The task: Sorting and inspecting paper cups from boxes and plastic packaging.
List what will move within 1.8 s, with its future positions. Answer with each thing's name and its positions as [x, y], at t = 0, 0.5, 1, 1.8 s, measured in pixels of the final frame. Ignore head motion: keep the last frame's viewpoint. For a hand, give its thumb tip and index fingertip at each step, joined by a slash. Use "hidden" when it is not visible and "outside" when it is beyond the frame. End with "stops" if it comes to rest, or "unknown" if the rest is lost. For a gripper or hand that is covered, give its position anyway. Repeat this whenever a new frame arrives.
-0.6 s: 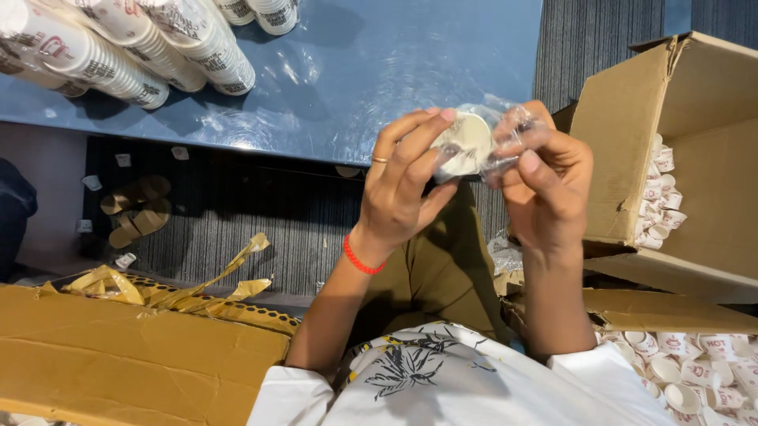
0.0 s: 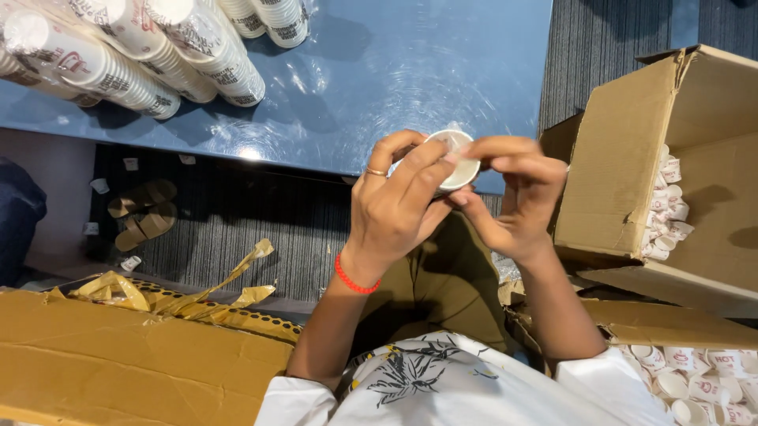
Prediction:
stack of paper cups in clear plastic sleeve: [448, 162] [416, 158] [377, 95] hidden
left hand: [461, 187]/[449, 162] [400, 151]/[368, 138] [351, 161]/[308, 141] [414, 180]/[396, 161]
right hand: [441, 195]/[480, 167] [442, 201]/[486, 173] [377, 105]/[402, 61] [544, 108]/[582, 78]

